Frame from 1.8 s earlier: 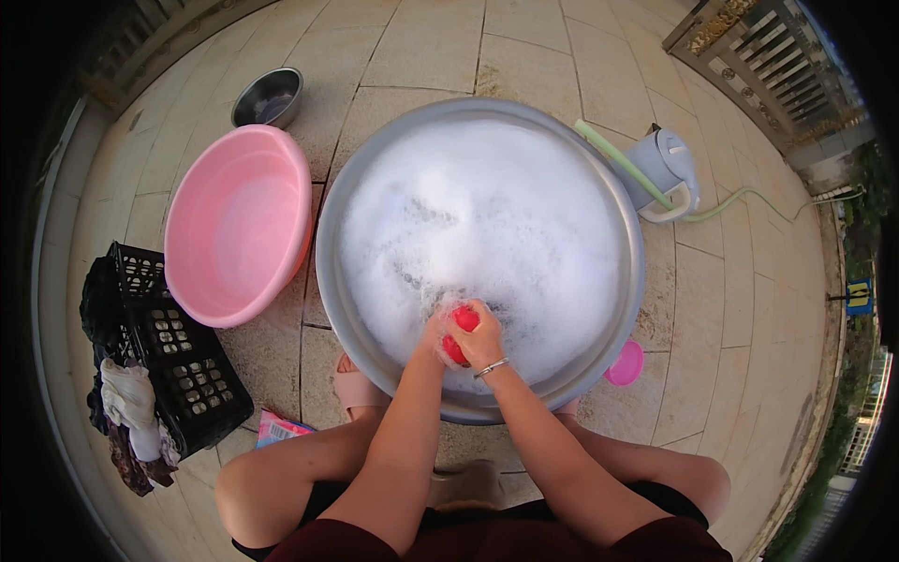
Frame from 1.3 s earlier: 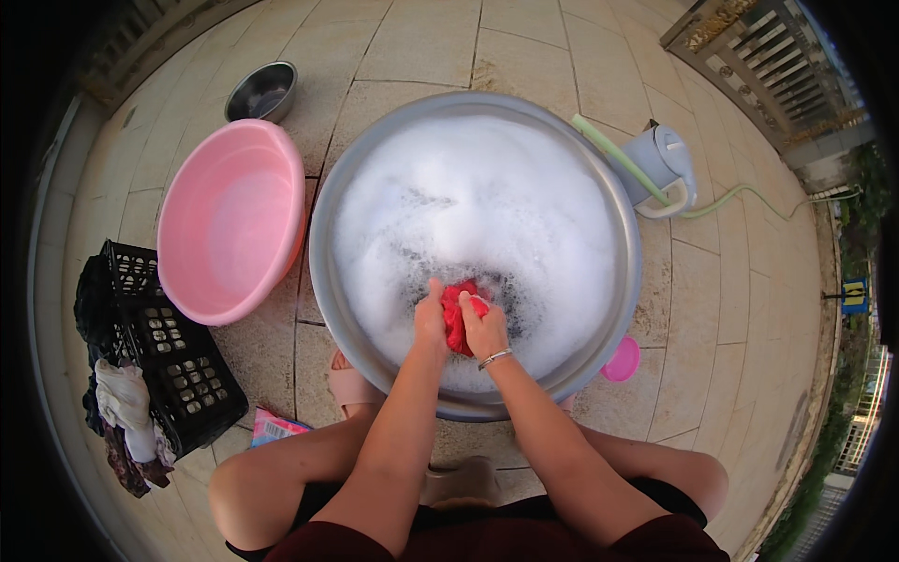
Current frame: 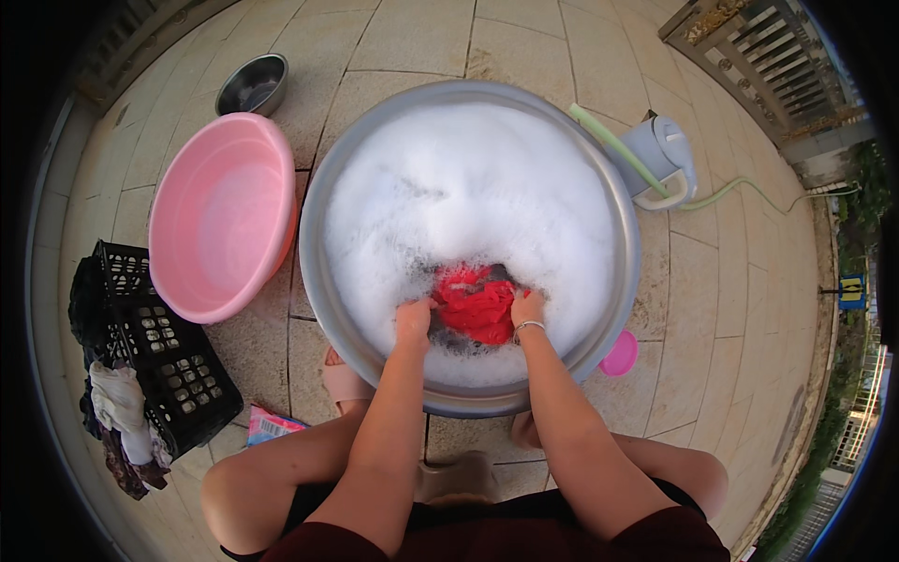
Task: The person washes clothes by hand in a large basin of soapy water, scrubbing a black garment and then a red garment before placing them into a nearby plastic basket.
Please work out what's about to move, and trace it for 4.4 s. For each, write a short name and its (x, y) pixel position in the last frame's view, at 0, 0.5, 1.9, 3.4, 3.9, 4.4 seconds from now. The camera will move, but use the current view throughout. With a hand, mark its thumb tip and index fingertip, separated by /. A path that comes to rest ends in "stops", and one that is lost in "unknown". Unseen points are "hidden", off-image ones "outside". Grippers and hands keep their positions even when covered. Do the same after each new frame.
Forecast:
red garment: (473, 303) (465, 307) (486, 307) (457, 328) (471, 326) (475, 323)
left hand: (429, 292)/(432, 295) (450, 279)/(464, 278) (460, 280)/(474, 286) (421, 309)/(406, 288) (455, 298)/(442, 295) (435, 288)/(468, 292)
right hand: (512, 286)/(515, 291) (468, 280)/(475, 289) (527, 267)/(495, 276) (593, 337)/(597, 334) (584, 345)/(587, 343) (524, 309)/(517, 312)

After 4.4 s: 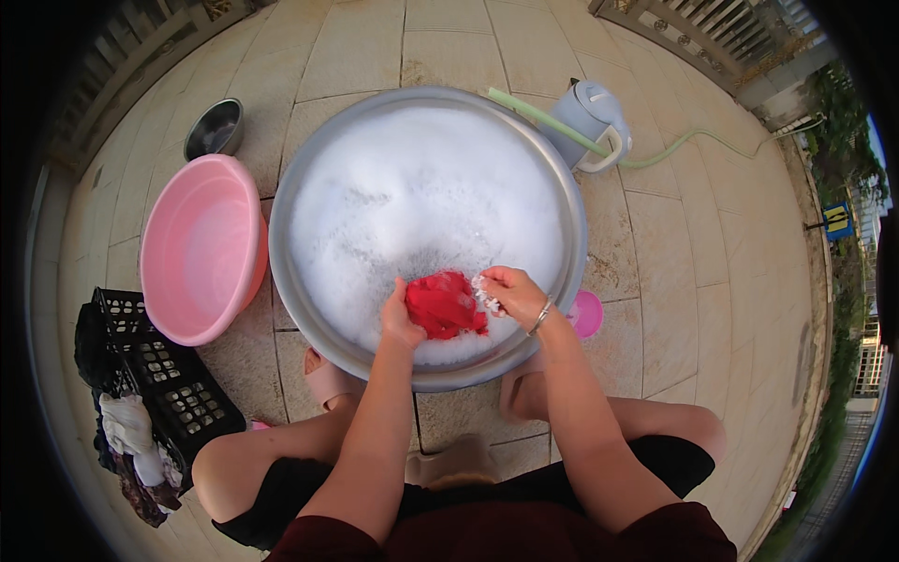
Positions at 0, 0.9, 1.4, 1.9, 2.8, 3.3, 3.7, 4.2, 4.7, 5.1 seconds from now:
red garment: (444, 305) (428, 285) (445, 287) (419, 310) (446, 286) (422, 288) (443, 285) (415, 294) (430, 296) (437, 294)
left hand: (401, 278)/(432, 277) (424, 270)/(431, 273) (429, 273)/(455, 281) (404, 286)/(421, 281) (417, 282)/(432, 290) (409, 270)/(429, 272) (410, 291)/(410, 298) (406, 272)/(420, 275) (410, 281)/(414, 286) (425, 280)/(435, 284)
right hand: (482, 281)/(477, 285) (429, 277)/(432, 291) (450, 264)/(457, 252) (415, 285)/(426, 295) (451, 285)/(453, 287) (420, 280)/(426, 288) (471, 274)/(488, 263) (399, 304)/(419, 300) (443, 281)/(452, 282) (445, 276)/(454, 269)

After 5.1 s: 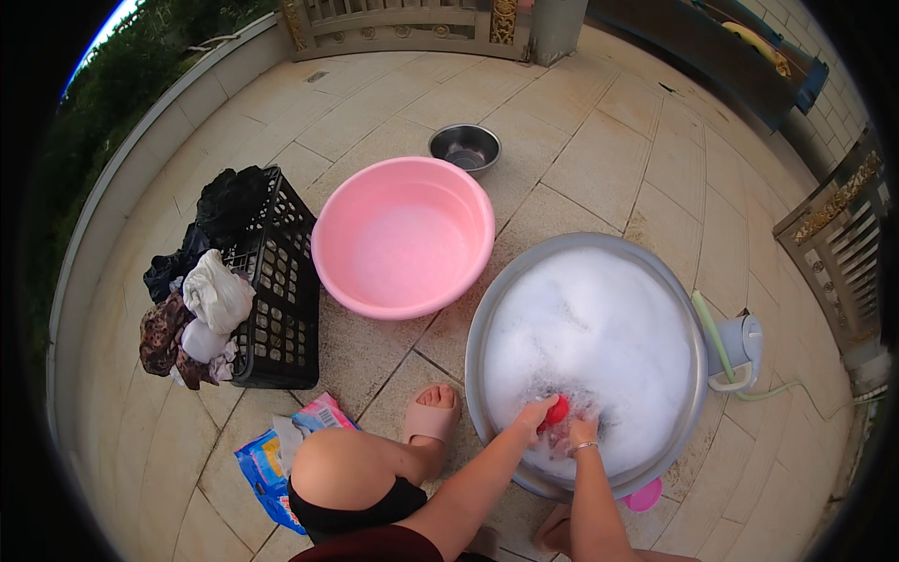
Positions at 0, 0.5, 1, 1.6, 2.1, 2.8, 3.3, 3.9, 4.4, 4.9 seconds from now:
red garment: (556, 414) (543, 412) (552, 405) (548, 396) (550, 400) (584, 415) (548, 424) (562, 417) (552, 440) (566, 419)
left hand: (559, 400)/(561, 407) (543, 388)/(554, 391) (537, 393)/(533, 396) (538, 387)/(541, 392) (554, 394)/(560, 399) (574, 393)/(582, 395) (576, 394)/(584, 397) (543, 395)/(539, 401) (549, 406)/(555, 413) (549, 391)/(558, 396)
right hand: (571, 405)/(579, 404) (552, 393)/(552, 406) (565, 416)/(570, 416) (544, 406)/(540, 412) (556, 410)/(566, 403) (598, 394)/(594, 388) (547, 444)/(553, 431) (595, 400)/(588, 406) (569, 410)/(569, 409) (598, 402)/(596, 411)

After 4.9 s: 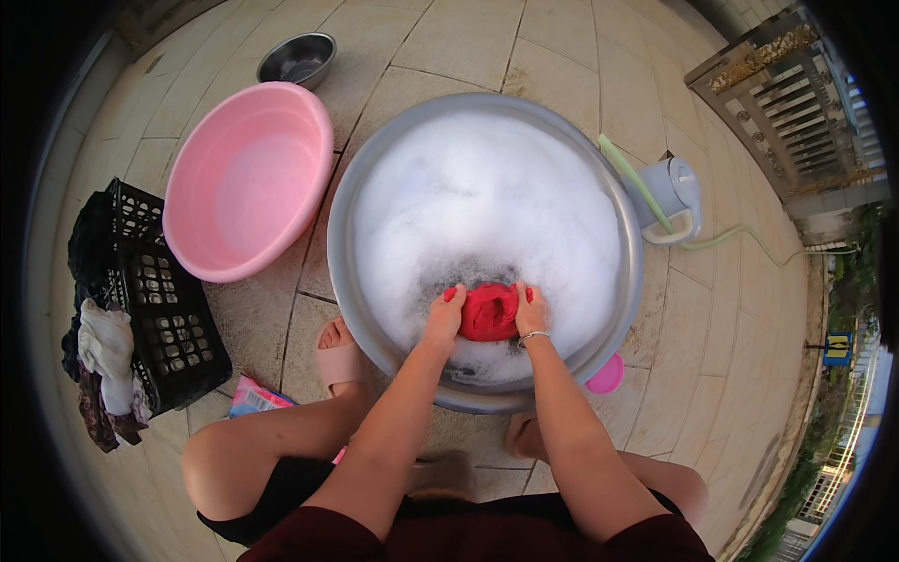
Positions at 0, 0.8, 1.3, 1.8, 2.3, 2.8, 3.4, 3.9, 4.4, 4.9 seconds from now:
red garment: (489, 312) (485, 301) (514, 277) (538, 316) (547, 302) (518, 298) (494, 296) (449, 287) (468, 268) (485, 285)
left hand: (456, 287)/(469, 289) (453, 269)/(458, 274) (451, 287)/(455, 278) (497, 327)/(498, 315) (506, 293)/(500, 272) (441, 248)/(447, 253) (411, 248)/(419, 248) (372, 251)/(402, 237) (365, 216)/(380, 215) (375, 249)/(384, 240)
right hand: (520, 284)/(522, 294) (519, 278)/(515, 278) (585, 264)/(584, 253) (580, 295)/(558, 284) (595, 292)/(575, 281) (608, 281)/(584, 271) (583, 309)/(572, 305) (527, 345)/(523, 327) (580, 285)/(571, 277) (579, 302)/(584, 307)

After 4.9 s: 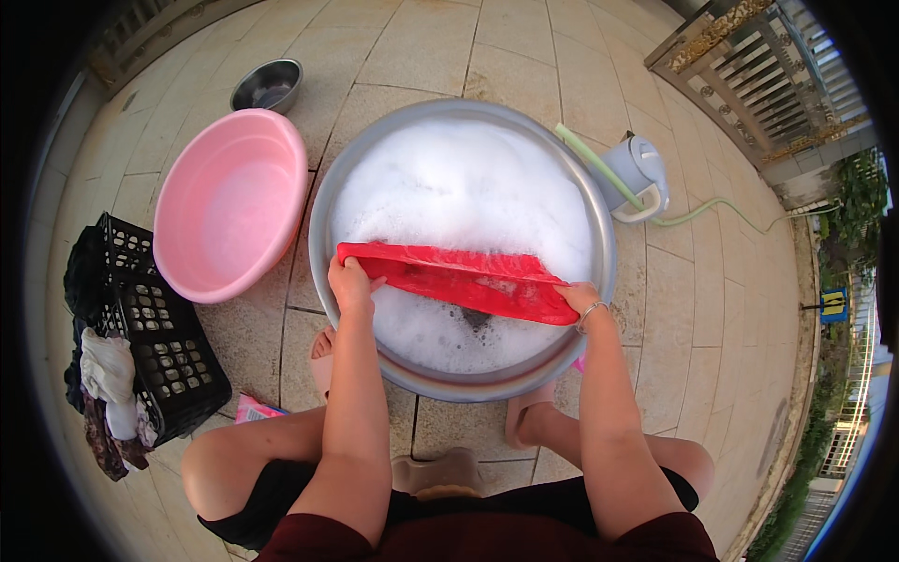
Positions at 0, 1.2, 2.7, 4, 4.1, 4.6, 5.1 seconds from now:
red garment: (461, 281) (471, 289) (444, 286) (454, 304) (451, 302) (445, 303) (439, 302)
left hand: (351, 257)/(360, 249) (430, 363)/(436, 365) (433, 305)/(443, 298) (428, 290)/(423, 287) (436, 300)/(433, 296) (430, 279)/(440, 280) (424, 294)/(425, 291)
right hand: (556, 287)/(562, 292) (547, 300)/(542, 265) (450, 296)/(466, 277) (491, 285)/(494, 286) (480, 284)/(489, 283) (445, 275)/(454, 286) (460, 306)/(472, 301)

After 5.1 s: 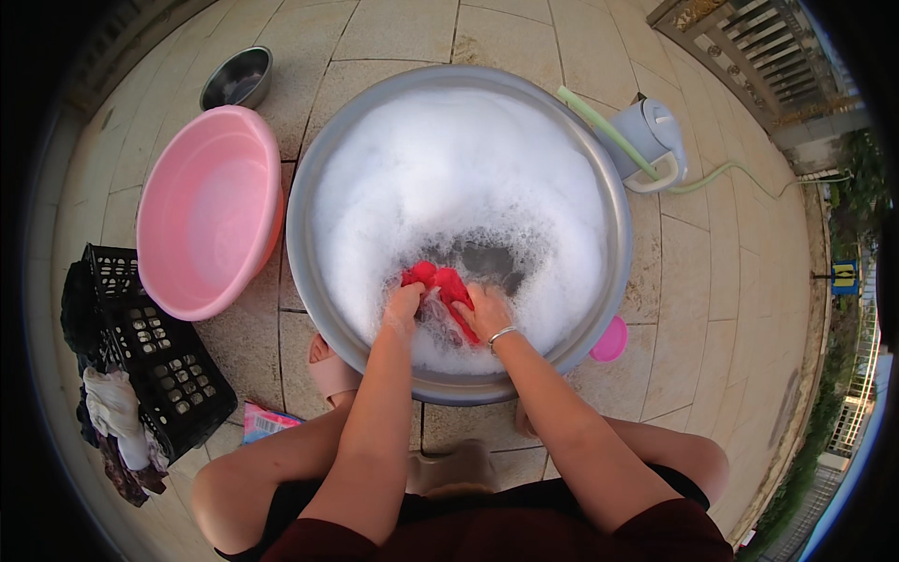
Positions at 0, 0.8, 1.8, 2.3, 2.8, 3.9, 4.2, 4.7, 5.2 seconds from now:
red garment: (444, 289) (432, 296) (441, 291) (419, 282) (454, 285) (447, 286) (428, 288) (447, 290) (428, 299)
left hand: (426, 282)/(427, 278) (426, 260)/(452, 253) (438, 270)/(421, 268) (437, 279)/(444, 274) (411, 274)/(403, 280) (418, 266)/(429, 272) (420, 277)/(429, 268) (422, 269)/(430, 277) (422, 282)/(433, 277)
right hand: (467, 293)/(479, 286) (458, 315)/(445, 296) (474, 289)/(482, 284) (430, 284)/(447, 297) (499, 272)/(508, 275) (463, 269)/(468, 261) (419, 289)/(431, 282) (466, 283)/(479, 280) (419, 290)/(432, 294)

